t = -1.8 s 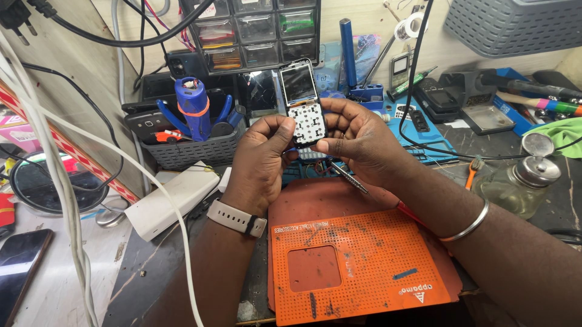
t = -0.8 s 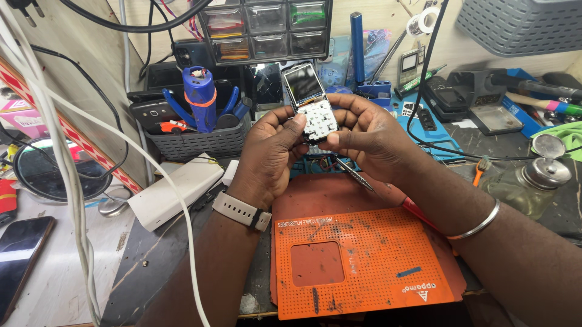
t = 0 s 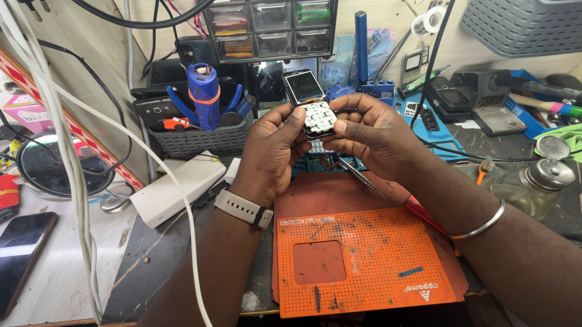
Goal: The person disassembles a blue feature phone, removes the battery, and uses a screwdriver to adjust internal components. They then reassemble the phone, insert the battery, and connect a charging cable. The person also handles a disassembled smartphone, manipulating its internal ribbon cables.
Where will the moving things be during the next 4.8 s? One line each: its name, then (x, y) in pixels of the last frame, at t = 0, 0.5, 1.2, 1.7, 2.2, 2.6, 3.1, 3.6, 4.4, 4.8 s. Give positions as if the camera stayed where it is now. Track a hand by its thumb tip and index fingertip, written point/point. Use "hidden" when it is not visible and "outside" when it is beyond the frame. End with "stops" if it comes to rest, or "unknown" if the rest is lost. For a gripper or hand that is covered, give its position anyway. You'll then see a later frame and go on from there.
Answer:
feature phone body with screen and circuit board: (311, 104) (311, 100) (315, 98) (318, 105) (326, 97) (325, 97) (324, 98) (328, 95) (323, 99) (323, 102)
left hand: (299, 109)/(307, 106) (313, 119)/(312, 105) (318, 128)/(316, 106) (317, 136)/(318, 117) (316, 140)/(321, 106) (316, 139)/(319, 108) (314, 137)/(318, 108) (317, 138)/(314, 131) (313, 136)/(304, 124) (316, 136)/(316, 128)
right hand: (341, 121)/(333, 107) (338, 125)/(333, 107) (336, 134)/(336, 104) (333, 142)/(330, 115) (336, 127)/(330, 113) (334, 131)/(331, 114) (334, 131)/(331, 115) (336, 128)/(335, 111) (333, 132)/(330, 113) (332, 136)/(329, 117)

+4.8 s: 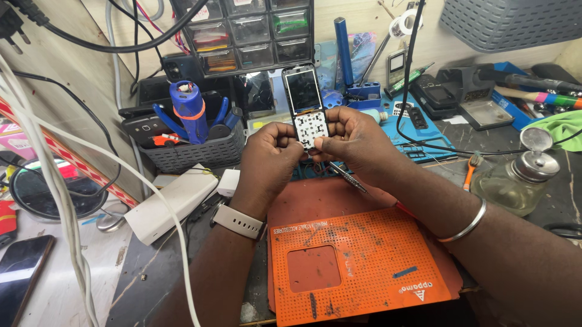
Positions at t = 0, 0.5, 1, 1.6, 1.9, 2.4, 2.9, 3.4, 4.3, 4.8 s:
feature phone body with screen and circuit board: (306, 108) (306, 109) (309, 108) (303, 111) (299, 111) (302, 112) (303, 116) (303, 119) (303, 119) (299, 124)
left hand: (301, 142)/(301, 134) (303, 147)/(298, 135) (300, 149)/(301, 134) (300, 146)/(299, 138) (298, 148)/(298, 135) (301, 133)/(300, 133) (303, 139)/(302, 140) (303, 148)/(302, 142) (294, 139)/(300, 114) (302, 134)/(275, 91)
right hand: (317, 141)/(313, 123) (316, 140)/(313, 123) (319, 139)/(314, 121) (314, 142)/(311, 124) (314, 144)/(312, 126) (313, 144)/(309, 129) (317, 135)/(312, 135) (314, 152)/(312, 138) (313, 148)/(309, 140) (311, 151)/(305, 141)

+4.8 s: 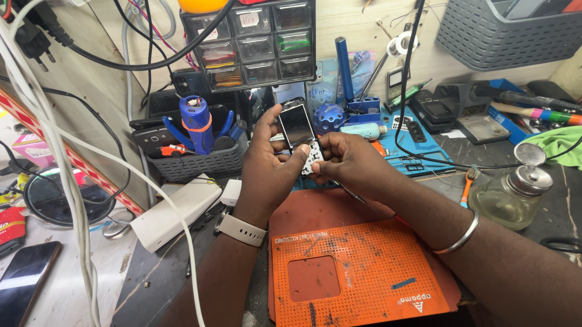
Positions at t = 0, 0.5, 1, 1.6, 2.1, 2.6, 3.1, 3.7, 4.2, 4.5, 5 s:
feature phone body with screen and circuit board: (301, 139) (297, 149) (296, 151) (294, 145) (308, 157) (314, 164) (316, 159) (308, 161) (306, 161) (320, 170) (299, 150)
left hand: (304, 148)/(278, 107) (292, 143)/(278, 129) (288, 138)/(272, 135) (289, 141)/(269, 121) (299, 146)/(299, 136) (306, 149)/(307, 143) (308, 150)/(309, 138) (302, 150)/(303, 146) (304, 152)/(304, 141) (320, 164)/(323, 149) (290, 137)/(293, 136)
right hand: (313, 164)/(307, 155) (312, 168)/(310, 162) (312, 169)/(310, 166) (309, 167)/(307, 164) (316, 150)/(312, 152) (320, 141)/(314, 140) (324, 142)/(317, 138) (318, 151)/(311, 151) (318, 143)/(312, 132) (327, 134)/(321, 137) (312, 165)/(304, 161)

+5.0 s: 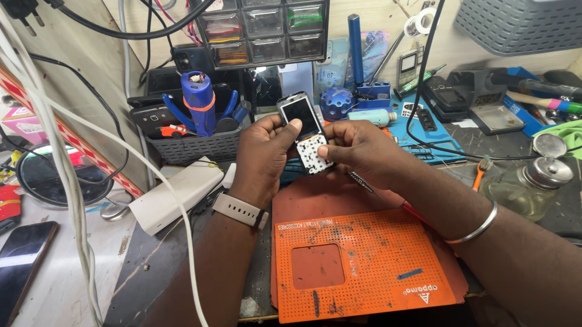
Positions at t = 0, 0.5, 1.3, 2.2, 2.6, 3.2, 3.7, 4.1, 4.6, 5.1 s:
feature phone body with screen and circuit board: (306, 134) (317, 121) (285, 146) (313, 162) (323, 173) (319, 167) (292, 146) (293, 154) (297, 157) (299, 161)
blue phone front cover with keypad: hidden hidden (323, 146) (353, 149) (325, 180) (311, 169) (302, 153) (302, 152) (303, 154) (303, 158)
left hand: (297, 121)/(300, 120) (315, 142)/(313, 141) (265, 119)/(275, 121) (292, 120)/(315, 132) (301, 118)/(321, 142) (301, 133)/(308, 136) (274, 123)/(284, 117) (265, 119)/(284, 125) (272, 120)/(285, 129) (272, 123)/(286, 131)
right hand: (319, 150)/(311, 146) (327, 137)/(321, 135) (351, 156)/(343, 147) (351, 105)/(353, 97) (314, 149)/(322, 133) (315, 144)/(339, 118) (302, 198)/(307, 140) (307, 189)/(310, 141) (302, 191)/(314, 156) (300, 193)/(315, 162)

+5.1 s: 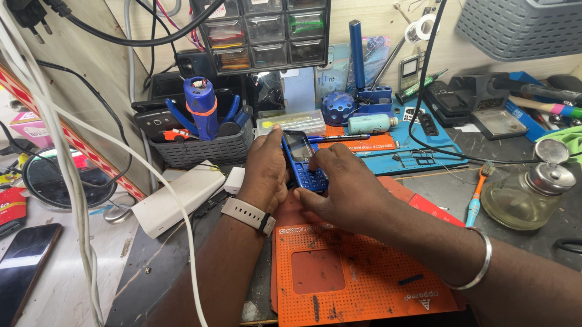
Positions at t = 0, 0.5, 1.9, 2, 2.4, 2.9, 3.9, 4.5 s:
feature phone body with screen and circuit board: (300, 165) (311, 151) (322, 124) (319, 121) (321, 118) (313, 149) (315, 136) (324, 140)
blue phone front cover with keypad: (305, 163) (311, 151) (322, 124) (319, 121) (321, 118) (313, 149) (313, 136) (324, 142)
left hand: (274, 127)/(288, 135) (296, 126)/(306, 119) (314, 143)/(315, 142) (309, 139)/(310, 139) (316, 150)/(316, 143) (304, 124)/(312, 123) (327, 139)/(325, 121) (314, 127)/(315, 115)
right hand: (301, 197)/(316, 167) (318, 142)/(330, 126) (332, 145)/(327, 141) (327, 155)/(323, 148) (325, 151)/(321, 147) (322, 152)/(328, 159) (334, 137)/(333, 125) (331, 131)/(332, 118)

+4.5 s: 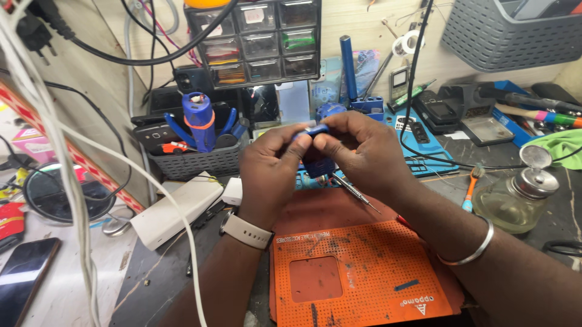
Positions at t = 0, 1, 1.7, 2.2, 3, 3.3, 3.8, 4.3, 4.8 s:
feature phone body with screen and circuit board: (315, 151) (293, 169) (302, 165) (305, 173) (309, 176) (299, 167) (307, 152) (318, 150) (319, 149)
blue phone front cover with keypad: (315, 153) (284, 172) hidden hidden hidden hidden (307, 152) (318, 150) (319, 149)
red phone battery: (405, 223) (405, 223) (390, 177) (336, 157) (313, 180) (301, 171) hidden hidden hidden
left hand: (305, 138)/(305, 126) (293, 136)/(312, 145) (276, 127)/(322, 135) (286, 132)/(318, 141) (285, 132)/(327, 146) (270, 129)/(308, 133) (305, 145)/(301, 133) (309, 146)/(318, 164) (308, 146)/(315, 165)
right hand: (321, 141)/(322, 128) (318, 178)/(315, 144) (379, 187)/(361, 164) (338, 158)/(329, 158) (323, 182)/(312, 153) (307, 228)/(300, 166) (329, 169)/(318, 166) (335, 161)/(321, 165) (337, 161)/(321, 163)

